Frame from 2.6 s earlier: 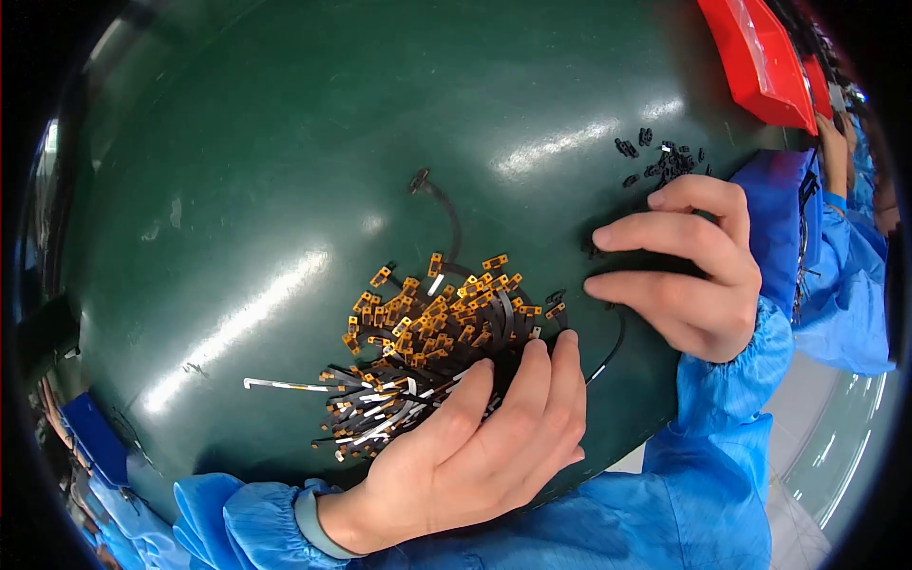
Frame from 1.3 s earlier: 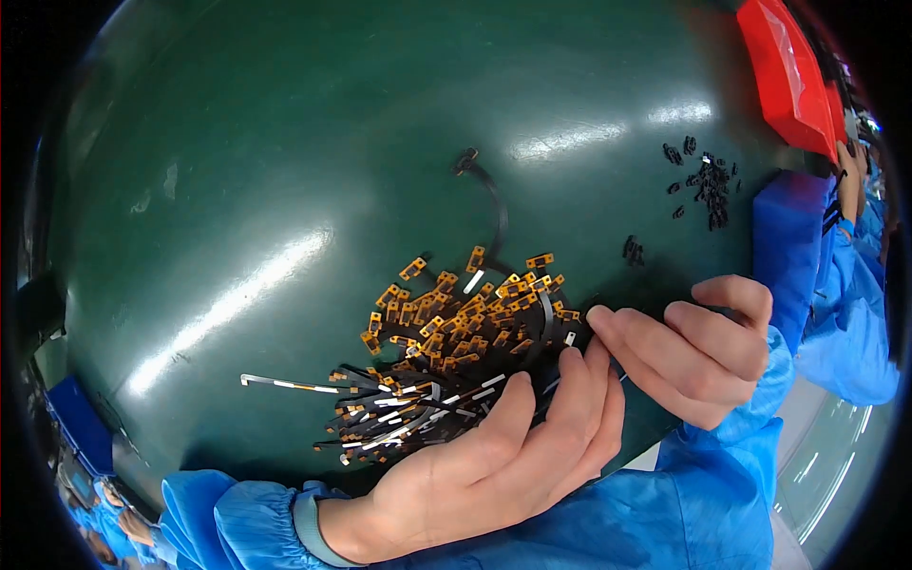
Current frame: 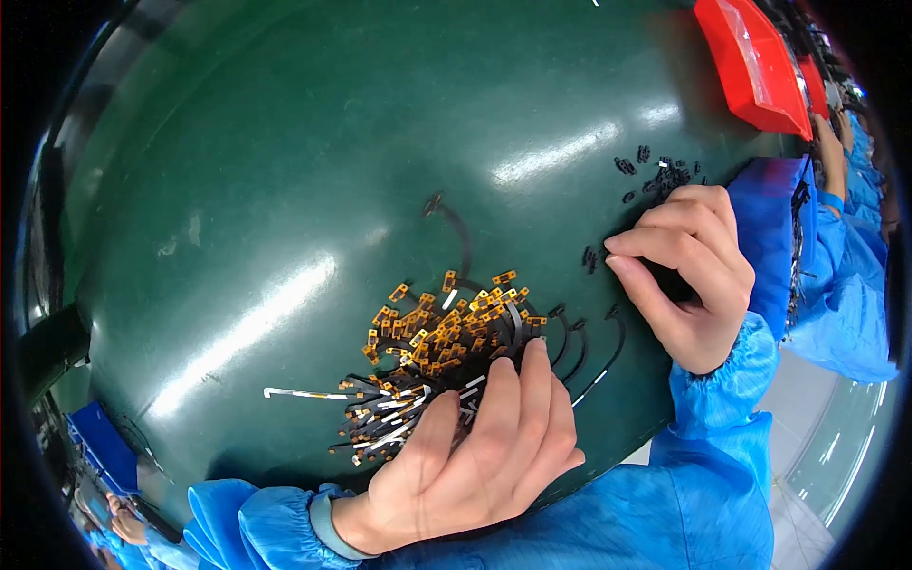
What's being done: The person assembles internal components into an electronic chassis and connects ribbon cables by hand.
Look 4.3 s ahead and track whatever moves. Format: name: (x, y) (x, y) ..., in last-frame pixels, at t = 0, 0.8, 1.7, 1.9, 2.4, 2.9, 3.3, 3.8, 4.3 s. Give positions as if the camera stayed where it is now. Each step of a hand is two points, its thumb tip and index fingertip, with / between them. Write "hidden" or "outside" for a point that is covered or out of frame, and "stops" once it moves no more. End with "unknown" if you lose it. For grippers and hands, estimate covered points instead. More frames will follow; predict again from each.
black ribbon cable: (465, 245) (465, 245) (465, 245) (465, 245) (465, 245) (465, 245) (489, 204) (543, 117) (482, 542)
left hand: (578, 443)/(535, 382) (572, 444)/(532, 391) (569, 430)/(526, 383) (570, 433)/(525, 388) (568, 421)/(525, 374) (559, 420)/(532, 381) (563, 404)/(555, 358) (592, 421)/(609, 363) outside/(476, 552)
right hand: (621, 262)/(625, 241) (581, 392)/(567, 326) (607, 358)/(567, 301) (609, 336)/(569, 304) (639, 314)/(588, 300) (610, 327)/(572, 306) (501, 223)/(455, 185) (608, 48)/(586, 11) unknown

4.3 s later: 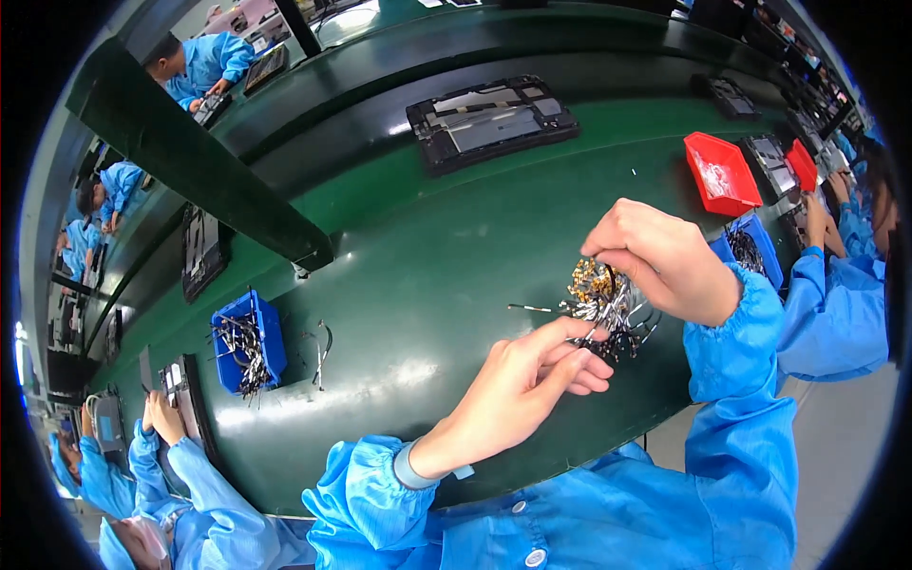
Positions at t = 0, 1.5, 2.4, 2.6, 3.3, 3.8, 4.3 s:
black ribbon cable: (598, 319) (403, 153) (527, 477) (476, 465) (457, 398) stops
open black tablet chassis: (492, 123) (492, 123) (475, 379) (460, 389) (492, 374) stops
left hand: (580, 346)/(597, 321) (412, 160)/(429, 164) (472, 527)/(490, 531) (453, 497)/(469, 492) (416, 471)/(406, 449) (425, 455)/(418, 435) (413, 451)/(419, 436)
right hand: (604, 255)/(589, 234) (740, 149)/(738, 148) (474, 273)/(437, 237) (481, 319)/(434, 295) (442, 394)/(427, 388) (446, 393)/(424, 391) (445, 388)/(428, 378)

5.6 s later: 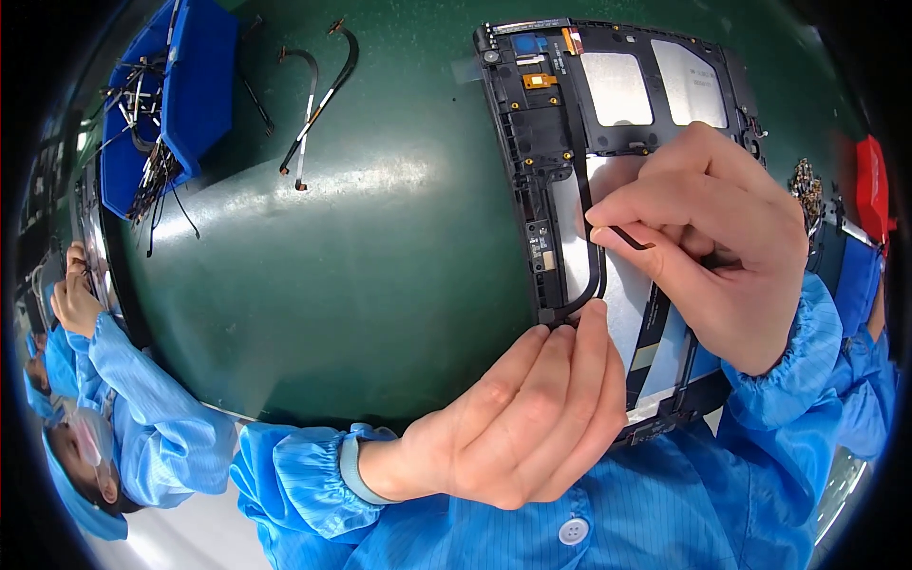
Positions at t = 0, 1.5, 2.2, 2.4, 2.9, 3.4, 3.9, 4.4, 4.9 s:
black ribbon cable: (601, 264) (614, 262) (549, 180) outside hidden hidden hidden hidden hidden
open black tablet chassis: (634, 221) (634, 221) (609, 208) (734, 94) hidden hidden hidden hidden hidden
black ribbon cable: hidden hidden hidden hidden hidden (825, 216) (804, 137) (764, 105) (755, 111)
left hand: (622, 395)/(587, 335) (578, 420)/(542, 354) (580, 402)/(459, 251) (722, 229)/outside unknown
right hand: (619, 234)/(605, 212) (733, 347)/(744, 333) (668, 402)/(729, 304) (750, 346)/(801, 266) (812, 189)/(814, 171) (828, 213)/(834, 208) (821, 125)/(819, 115) (831, 218)/(835, 204) (821, 214)/(830, 210)

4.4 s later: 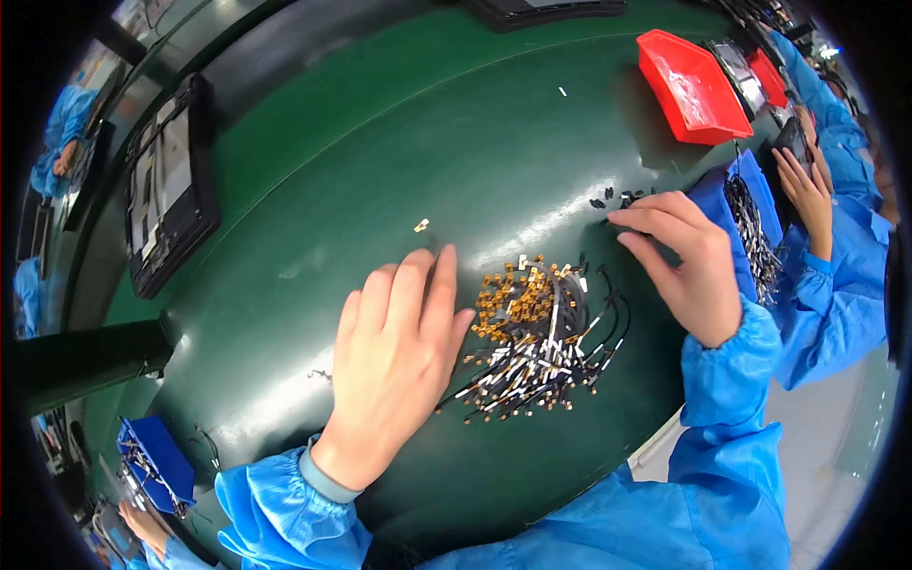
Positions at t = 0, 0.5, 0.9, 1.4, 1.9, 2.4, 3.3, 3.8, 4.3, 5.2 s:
black ribbon cable: (436, 248) (432, 264) (436, 267) (437, 260) (445, 254) (445, 255) (452, 242) (455, 240) (422, 280) (427, 550)
left hand: (446, 318)/(445, 263) (424, 346)/(425, 297) (426, 350)/(428, 303) (445, 342)/(437, 297) (459, 334)/(445, 292) (459, 335)/(445, 293) (482, 350)/(456, 297) (482, 347)/(455, 292) (392, 390)/(374, 353) (441, 568)/(450, 525)
right hand: (635, 233)/(628, 213) (628, 231)/(631, 222) (594, 219)/(584, 200) (584, 187)/(578, 173) (583, 207)/(580, 193) (565, 221)/(559, 205) (463, 233)/(444, 219) (475, 225)/(443, 215) (464, 248)/(456, 235) (470, 564)/outside

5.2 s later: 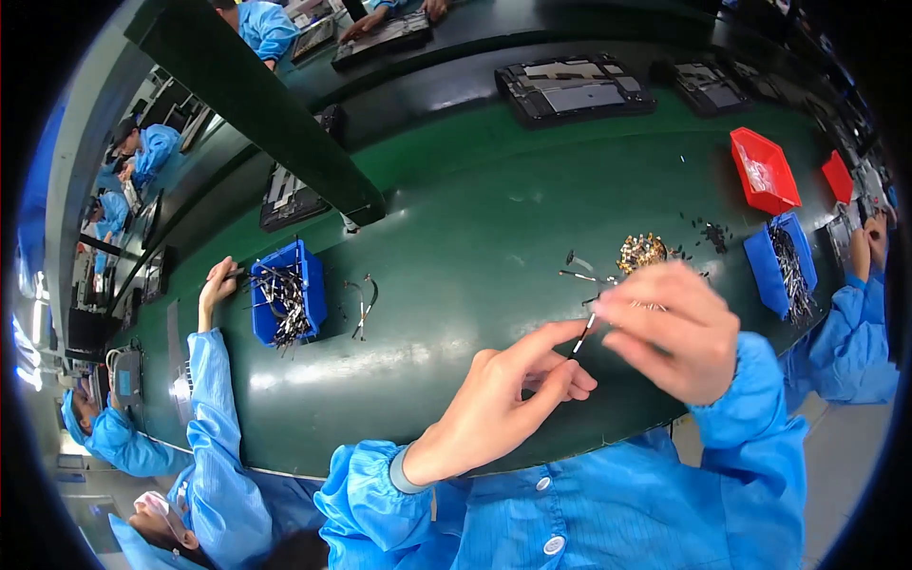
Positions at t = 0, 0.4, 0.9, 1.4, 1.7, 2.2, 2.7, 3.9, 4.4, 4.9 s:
black ribbon cable: (593, 311) (596, 311) (607, 314) (472, 114) (482, 113) (504, 441) (505, 392) (494, 316) (494, 309) (497, 308)
open black tablet chassis: (573, 88) (573, 88) (573, 88) (573, 88) (573, 88) (520, 268) (533, 302) stops
left hand: (572, 373)/(591, 334) (576, 370)/(594, 325) (605, 356)/(617, 331) (479, 116)/(491, 119) (489, 117)/(498, 117) (484, 456)/(502, 454) (492, 418)/(505, 404) (453, 373)/(465, 345) (497, 384)/(494, 364) (524, 374)/(499, 348)
right hand: (623, 302)/(607, 278) (608, 341)/(605, 319) (621, 342)/(622, 326) (766, 144)/(767, 146) (621, 93)/(625, 76) (548, 168)/(521, 136) (528, 379)/(484, 363) (493, 306)/(482, 298) (504, 298)/(492, 286) (504, 289)/(495, 282)

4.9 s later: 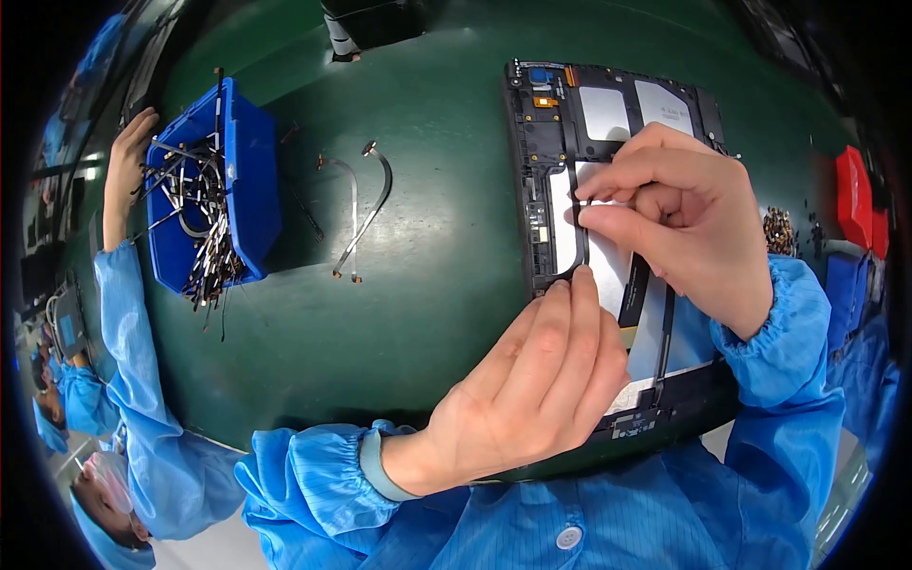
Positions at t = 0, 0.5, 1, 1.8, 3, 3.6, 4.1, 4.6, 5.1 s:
black ribbon cable: (586, 239) (590, 238) (596, 245) (566, 254) hidden hidden hidden hidden hidden
open black tablet chassis: hidden hidden hidden hidden outside (600, 124) (592, 200) stops
black ribbon cable: (376, 208) (376, 208) (376, 208) (376, 208) (376, 208) (376, 208) (422, 189) (494, 164) (741, 329)
left hand: (612, 354)/(583, 308) (625, 359)/(586, 305) (627, 363)/(590, 304) (553, 423)/(551, 360) outside (603, 261)/(579, 214) (376, 185)/(360, 163) (423, 161)/(410, 164) (676, 433)/(696, 364)
right hand: (603, 211)/(591, 197) (610, 218)/(603, 208) (611, 216)/(606, 203) (726, 299)/(757, 219) outside (663, 52)/outside (657, 83)/(621, 24) (636, 326)/(597, 288) (675, 392)/(697, 350)

